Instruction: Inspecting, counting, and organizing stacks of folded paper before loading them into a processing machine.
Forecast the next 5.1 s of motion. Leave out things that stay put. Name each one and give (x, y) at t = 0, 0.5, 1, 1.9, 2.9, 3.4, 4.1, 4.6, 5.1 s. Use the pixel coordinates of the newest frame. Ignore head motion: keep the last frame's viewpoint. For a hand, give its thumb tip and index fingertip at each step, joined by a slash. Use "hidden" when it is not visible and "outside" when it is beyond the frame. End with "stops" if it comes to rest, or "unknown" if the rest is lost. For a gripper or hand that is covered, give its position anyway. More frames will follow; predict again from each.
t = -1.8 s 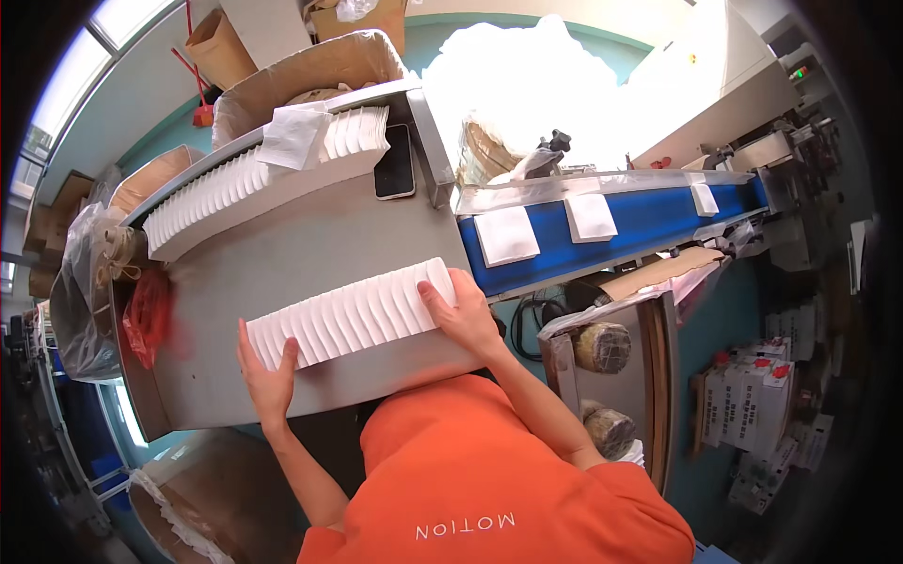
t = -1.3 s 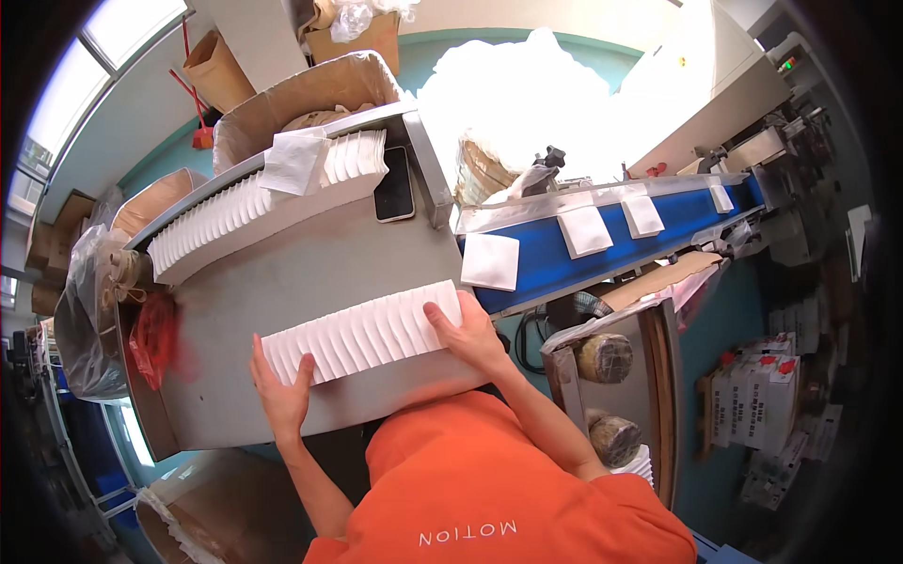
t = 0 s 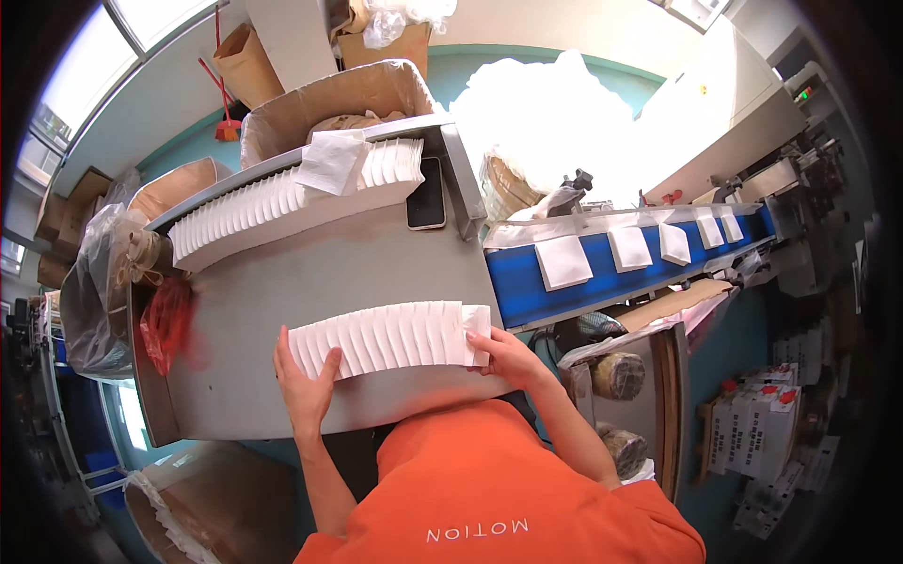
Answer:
row of folded white paper: (378, 337) (393, 330) (394, 336) (399, 328) (401, 329) (408, 330) (404, 335) (406, 333) (411, 330)
small folded paper stack: hidden hidden hidden hidden hidden hidden (479, 340) (558, 261) (558, 261)
left hand: (335, 350)/(282, 329) (352, 346)/(297, 320) (361, 352)/(304, 326) (367, 346)/(309, 318) (380, 350)/(326, 315) (396, 350)/(341, 310) unknown
right hand: (470, 333)/(462, 339) (455, 314)/(460, 309) (482, 328)/(475, 321) (464, 317)/(456, 322) (448, 314)/(441, 315) (451, 318)/(447, 317) (476, 338)/(466, 337) (473, 323)/(459, 325) (464, 324)/(452, 326)

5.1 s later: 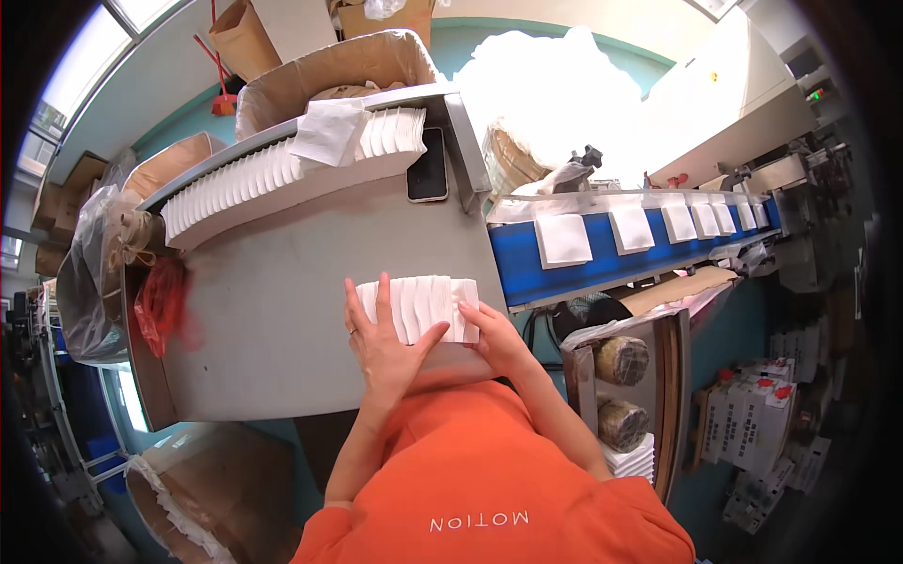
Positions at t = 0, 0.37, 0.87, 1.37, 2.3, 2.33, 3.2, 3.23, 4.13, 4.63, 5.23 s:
row of folded white paper: (409, 307) (432, 307) (446, 304) (447, 306) (418, 302) (422, 303) (443, 306) (444, 307) (651, 508) (639, 494) hidden
tape-wrapped cylindrical weight: (619, 360) (619, 360) (619, 360) (619, 360) (619, 360) (619, 360) (619, 360) (619, 360) (649, 375) (644, 469) (649, 492)
small folded paper stack: hidden hidden hidden hidden (507, 273) (521, 260) (631, 234) (631, 234) hidden hidden hidden
left hand: (440, 328)/(384, 278) (454, 333)/(414, 280) (457, 330)/(431, 281) (459, 330)/(433, 283) (432, 318)/(395, 278) (431, 316)/(397, 278) (450, 313)/(433, 284) (447, 311)/(433, 285) (630, 376)/(672, 373) (634, 474)/(665, 463) (626, 387)/(620, 370)
right hand: (463, 302)/(451, 303) (460, 297)/(460, 296) (468, 293)/(468, 293) (467, 294)/(465, 294) (489, 282)/(477, 285) (482, 282)/(469, 288) (462, 297)/(447, 297) (464, 301)/(452, 297) (635, 516)/(640, 515) (653, 489)/(653, 491) outside

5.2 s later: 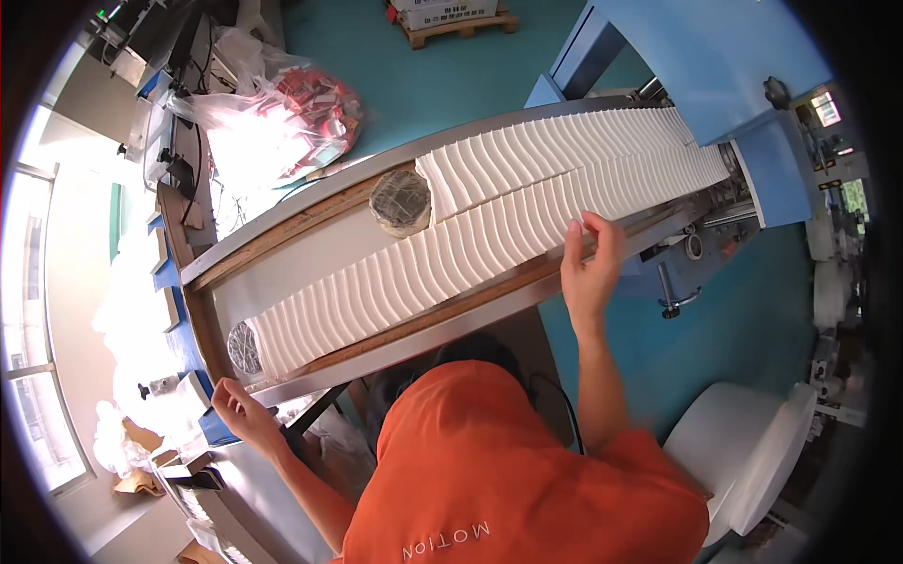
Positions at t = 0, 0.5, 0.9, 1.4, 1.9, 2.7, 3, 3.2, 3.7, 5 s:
long row of folded white paper: (402, 279) (403, 282) (398, 283) (364, 293) (317, 308) (321, 533) (309, 533) (298, 540) (293, 539) (305, 532)
tape-wrapped cylindrical weight: (246, 347) (246, 347) (246, 347) (246, 347) (246, 347) (246, 347) (246, 347) (216, 307) (410, 275) (389, 356)
left hand: (229, 373)/(228, 370) (218, 346)/(239, 339) (244, 333)/(243, 321) (237, 347)/(241, 337) (238, 364)/(216, 341) (386, 536)/(406, 536) (355, 525)/(362, 518) (341, 533)/(349, 517) (341, 526)/(331, 524) (353, 534)/(366, 523)
right hand: (566, 225)/(578, 215) (539, 240)/(561, 225) (538, 237)/(554, 224) (508, 243)/(514, 240) (409, 287)/(436, 239) (273, 538)/(258, 540) (256, 493)/(235, 484) (225, 304)/(208, 268) (398, 299)/(427, 243) (319, 518)/(335, 486)

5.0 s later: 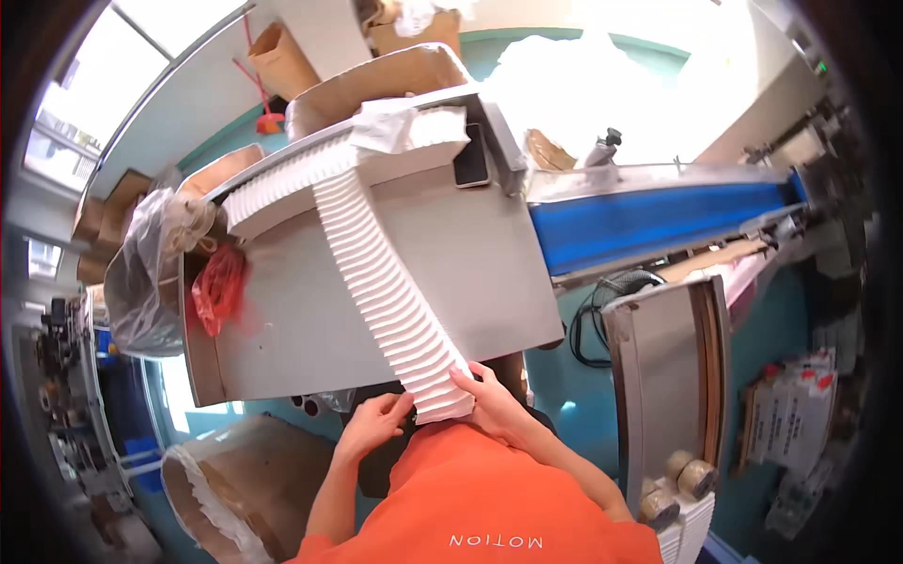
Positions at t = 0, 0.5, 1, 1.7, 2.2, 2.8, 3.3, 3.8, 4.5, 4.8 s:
long row of folded white paper: (387, 299) (402, 300) (404, 311) (402, 320) (405, 327) (404, 319) (378, 322) (407, 302) (411, 305) (405, 297)
small folded paper stack: hidden hidden hidden hidden (550, 242) (645, 193) (645, 193) (645, 193) hidden hidden
small folded paper stack: hidden hidden hidden hidden hidden hidden hidden hidden (548, 216) (656, 158)
left hand: (405, 386)/(404, 388) (369, 197)/(343, 186) (312, 255)/(283, 267) (259, 325)/(268, 326) (266, 325)/(274, 334) (267, 322)/(258, 327) (258, 318)/(252, 325) (288, 296)/(277, 300) (281, 301)/(277, 303) (270, 299)/(281, 291)
right hand: (455, 369)/(465, 365) (463, 358)/(483, 356) (490, 302)/(508, 286) (525, 249)/(524, 258) (540, 251)/(535, 257) (521, 265)/(517, 266) (487, 259)/(484, 274) (531, 266)/(528, 266) (546, 256)/(541, 259) (525, 253)/(516, 261)

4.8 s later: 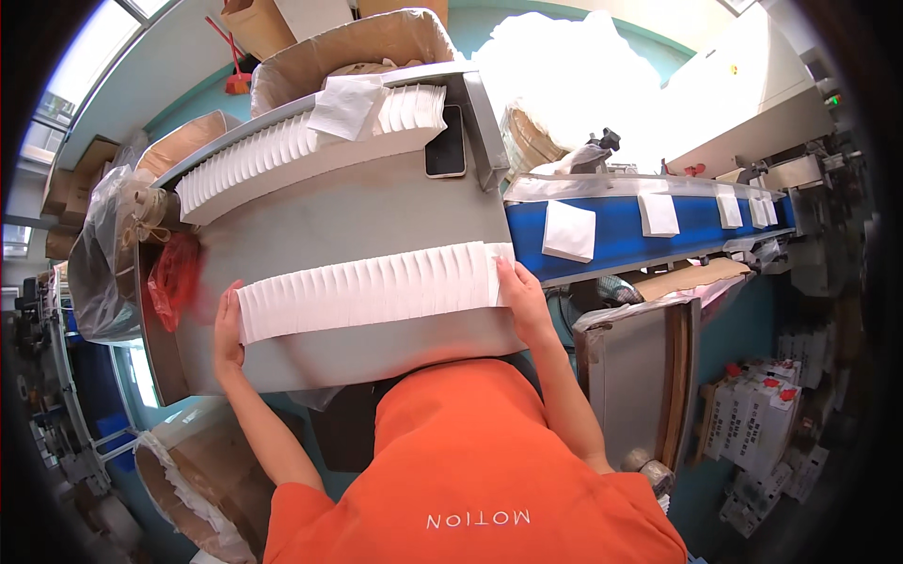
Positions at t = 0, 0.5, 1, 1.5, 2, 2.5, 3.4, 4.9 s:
long row of folded white paper: (367, 289) (368, 287) (361, 290) (355, 290) (355, 289) (348, 289) (386, 278) (384, 280)
small folded paper stack: hidden hidden hidden hidden (522, 234) (599, 224) (599, 224) hidden
left hand: (225, 291)/(238, 279) (218, 312)/(236, 298) (370, 452)/(371, 446) (380, 467)/(384, 466) (360, 452)/(366, 456) (197, 306)/(205, 308) (246, 294)/(268, 289) (278, 279)/(284, 273)
right hand: (499, 261)/(489, 264) (488, 255)/(479, 259) (480, 258)/(493, 253) (491, 266)/(483, 267) (519, 252)/(504, 261) (482, 266)/(470, 265) (507, 248)/(500, 253) (486, 260)/(489, 260)

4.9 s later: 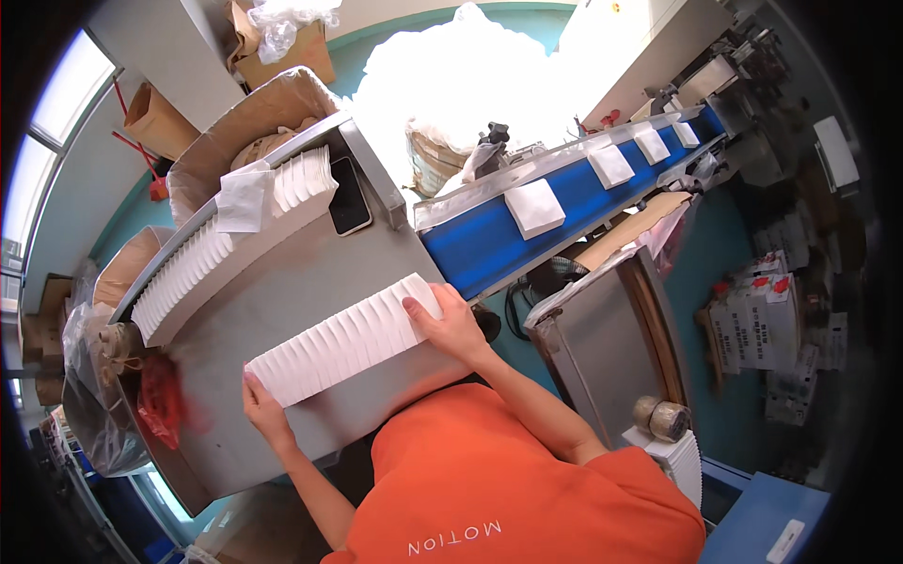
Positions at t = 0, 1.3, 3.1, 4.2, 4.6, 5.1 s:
long row of folded white paper: (343, 343) (368, 331) (368, 329) (382, 323) (376, 324) (369, 325)
small folded paper stack: hidden hidden hidden hidden (455, 270) (506, 228)
left hand: (247, 374)/(251, 366) (301, 361)/(266, 350) (326, 352)/(284, 338) (370, 346)/(309, 324) unknown
right hand: (419, 297)/(425, 294) (455, 275)/(449, 280) (423, 288)/(427, 288) (447, 277)/(442, 285) (449, 285)/(445, 286) (442, 301)/(436, 300)

